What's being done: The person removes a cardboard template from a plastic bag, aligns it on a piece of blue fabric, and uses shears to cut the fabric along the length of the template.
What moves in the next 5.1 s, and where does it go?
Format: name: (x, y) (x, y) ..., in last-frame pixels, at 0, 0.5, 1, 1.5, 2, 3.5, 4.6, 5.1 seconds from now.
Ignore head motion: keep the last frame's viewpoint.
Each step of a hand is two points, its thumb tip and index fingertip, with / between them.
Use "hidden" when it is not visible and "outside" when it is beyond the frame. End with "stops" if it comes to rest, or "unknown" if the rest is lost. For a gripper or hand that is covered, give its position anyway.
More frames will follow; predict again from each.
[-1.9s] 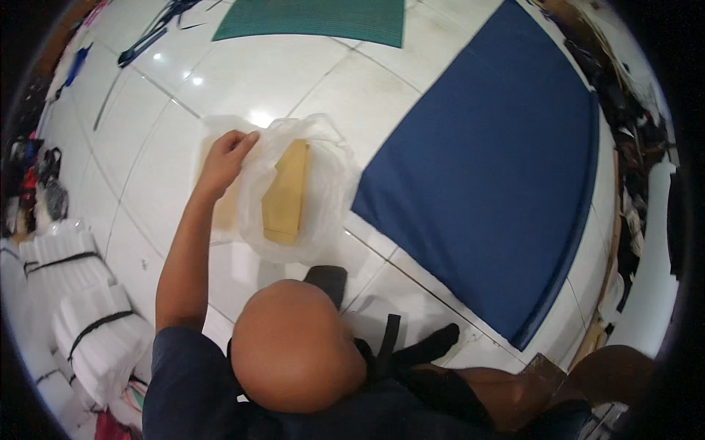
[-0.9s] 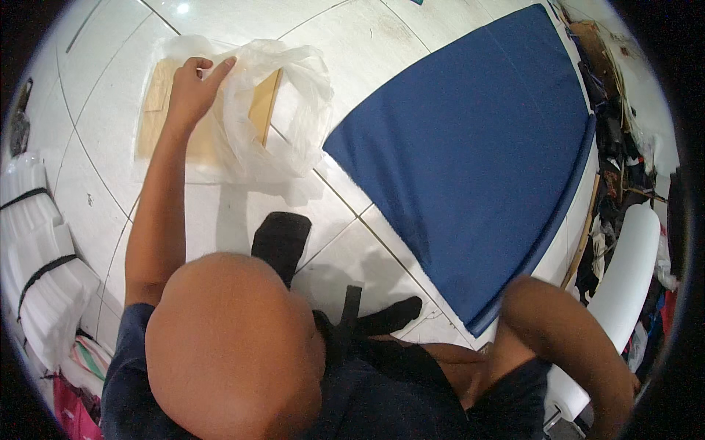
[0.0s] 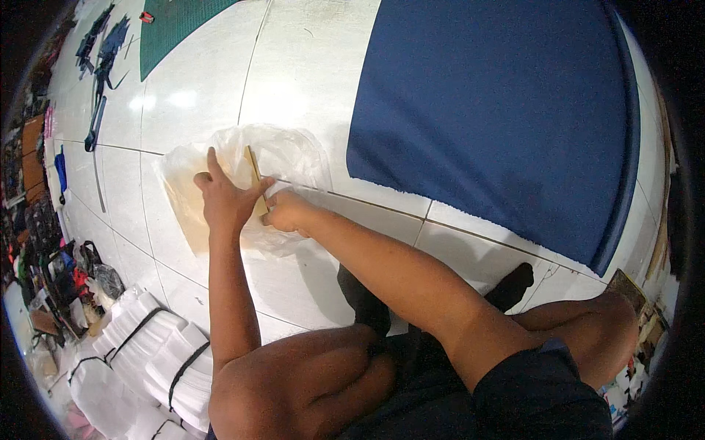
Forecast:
translucent white plastic bag: (245, 189) (244, 206) (245, 212) (250, 213) (246, 220) (236, 203) (218, 222) (218, 222)
tan cardboard template: (256, 181) (242, 210) (238, 209) (262, 211) (267, 221) (428, 86) (420, 137) (378, 195)
left hand: (266, 182)/(211, 155) (241, 200)/(222, 172) (231, 203)/(191, 172) (206, 220)/(184, 181) (198, 220)/(177, 189) (203, 204)/(180, 189) (346, 160)/(335, 160) (340, 163)/(336, 157)
right hand: (261, 227)/(266, 213) (258, 241)/(270, 218) (243, 245)/(258, 232) (287, 224)/(288, 206) (287, 240)/(292, 224) (514, 105)/(510, 95) (484, 189)/(492, 174) (417, 268)/(407, 265)

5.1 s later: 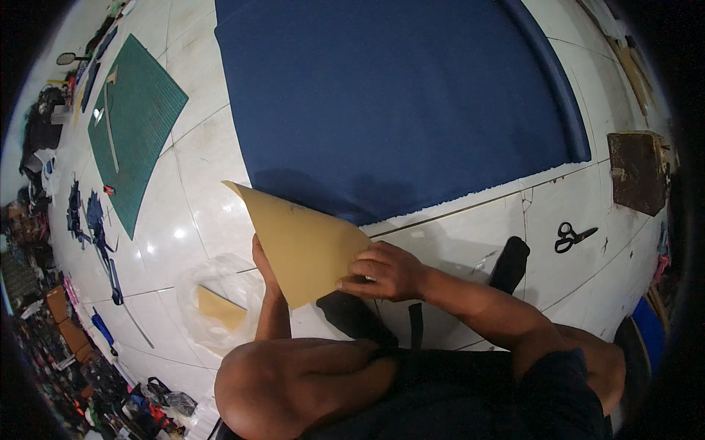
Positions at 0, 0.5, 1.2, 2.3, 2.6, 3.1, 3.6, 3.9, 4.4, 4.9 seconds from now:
tan cardboard template: (305, 244) (311, 223) (345, 194) (335, 178) stops
left hand: (277, 234)/(274, 232) (248, 235)/(246, 232) (280, 230)/(277, 232) (283, 243)/(275, 235) (287, 244)/(280, 236) (291, 235)/(282, 237) (291, 235)/(282, 238) (290, 236)/(281, 238) (291, 239)/(285, 241) (285, 242)/(273, 237)
right hand: (356, 284)/(338, 287) (377, 215)/(362, 210) (426, 177)/(414, 166) (344, 217)/(338, 191) (348, 217)/(340, 191) (356, 209)/(347, 190) (354, 210)/(347, 191) (353, 211)/(345, 192) (351, 218)/(340, 199) (399, 156)/(393, 132)

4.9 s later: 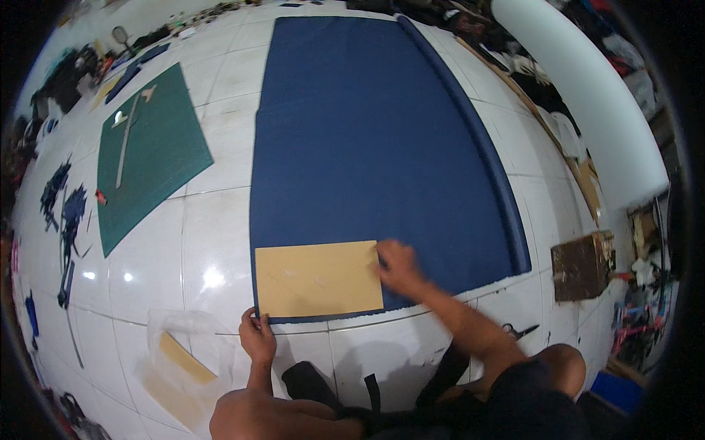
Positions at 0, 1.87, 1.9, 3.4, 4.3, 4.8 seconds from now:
tan cardboard template: (318, 279) (289, 290) (288, 290) (494, 199) (398, 283) (365, 273)
partly rolled blue fabric: (374, 159) (402, 172) (403, 174) (424, 192) (442, 192) (437, 168)
left hand: (264, 317)/(254, 311) (230, 331)/(224, 329) (230, 331)/(225, 331) (429, 309)/(425, 285) (342, 299)/(335, 299) (306, 289)/(301, 283)
right hand: (379, 268)/(378, 249) (527, 263)/(540, 253) (525, 264)/(539, 254) (523, 251)/(522, 247) (477, 267)/(489, 261) (505, 274)/(524, 257)

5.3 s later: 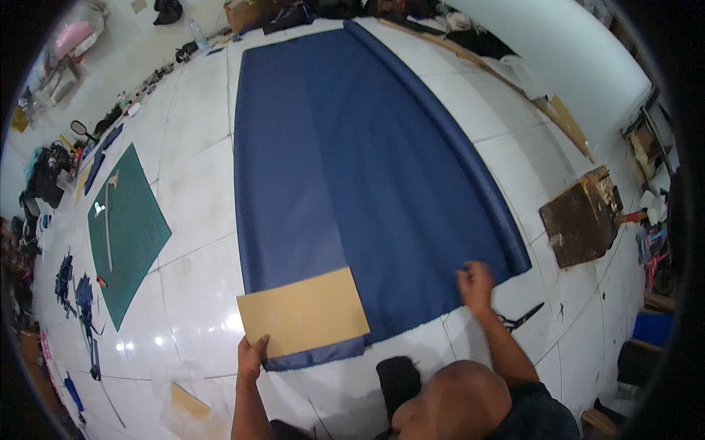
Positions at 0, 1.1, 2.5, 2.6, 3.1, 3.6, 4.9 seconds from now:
tan cardboard template: (304, 312) (340, 296) (332, 306) (332, 306) (332, 306) (332, 306) (325, 279)
partly rolled blue fabric: (363, 187) (369, 179) (378, 205) (377, 202) (376, 205) (373, 207) (381, 208)
left hand: (265, 338)/(264, 333) (302, 337)/(290, 335) (323, 344)/(296, 336) (319, 340)/(295, 333) (295, 363)/(292, 347) (289, 347)/(286, 349) (254, 340)/(253, 338)
right hand: (455, 279)/(462, 269) (410, 309)/(419, 294) (414, 305)/(419, 306) (414, 305)/(419, 306) (409, 314)/(419, 311) (407, 318)/(417, 312) (312, 306)/(313, 282)

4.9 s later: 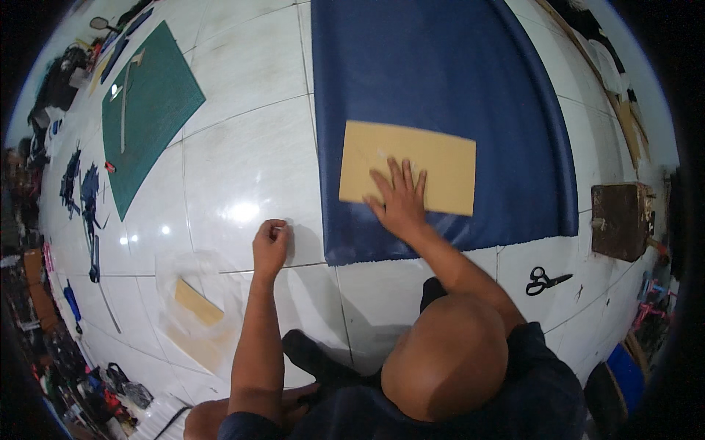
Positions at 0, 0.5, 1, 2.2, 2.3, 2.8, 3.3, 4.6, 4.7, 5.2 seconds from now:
tan cardboard template: (408, 167) (387, 126) (381, 106) (381, 25) (373, 16) (357, 4) (354, 1) outside outside outside
left hand: (287, 229)/(284, 227) (270, 142)/(263, 140) (288, 101)/(268, 100) (290, 110)/(268, 109) (291, 111)/(268, 109) (292, 121)/(269, 116) (279, 21)/(264, 22) (290, 16)/(272, 17) stops
right hand: (368, 198)/(374, 171) (352, 169)/(355, 142) (356, 163)/(359, 137) (354, 63)/(361, 48) (347, 50)/(354, 36) (340, 51)/(344, 37) (336, 56)/(341, 43) (331, 17)/(341, 11) (334, 12)/(345, 6) outside

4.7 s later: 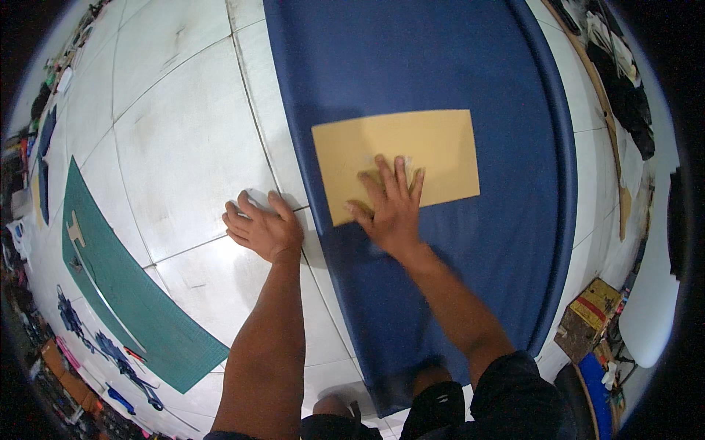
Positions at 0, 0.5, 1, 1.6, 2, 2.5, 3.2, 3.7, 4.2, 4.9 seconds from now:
tan cardboard template: (398, 164) (373, 82) (371, 79) (347, 13) (347, 11) outside (362, 37) (452, 266) (466, 274) (455, 289)
left hand: (272, 195)/(240, 196) (271, 198)/(240, 199) (275, 201)/(242, 201) (276, 204)/(245, 205) (277, 208)/(245, 208) (284, 213)/(252, 211) unknown
right hand: (351, 204)/(364, 172) (321, 123)/(332, 89) (321, 127)/(333, 92) (299, 44)/(313, 19) (300, 44)/(313, 18) outside (338, 82)/(346, 50) (408, 305)/(424, 278) (424, 291)/(438, 270) (456, 356)/(465, 340)

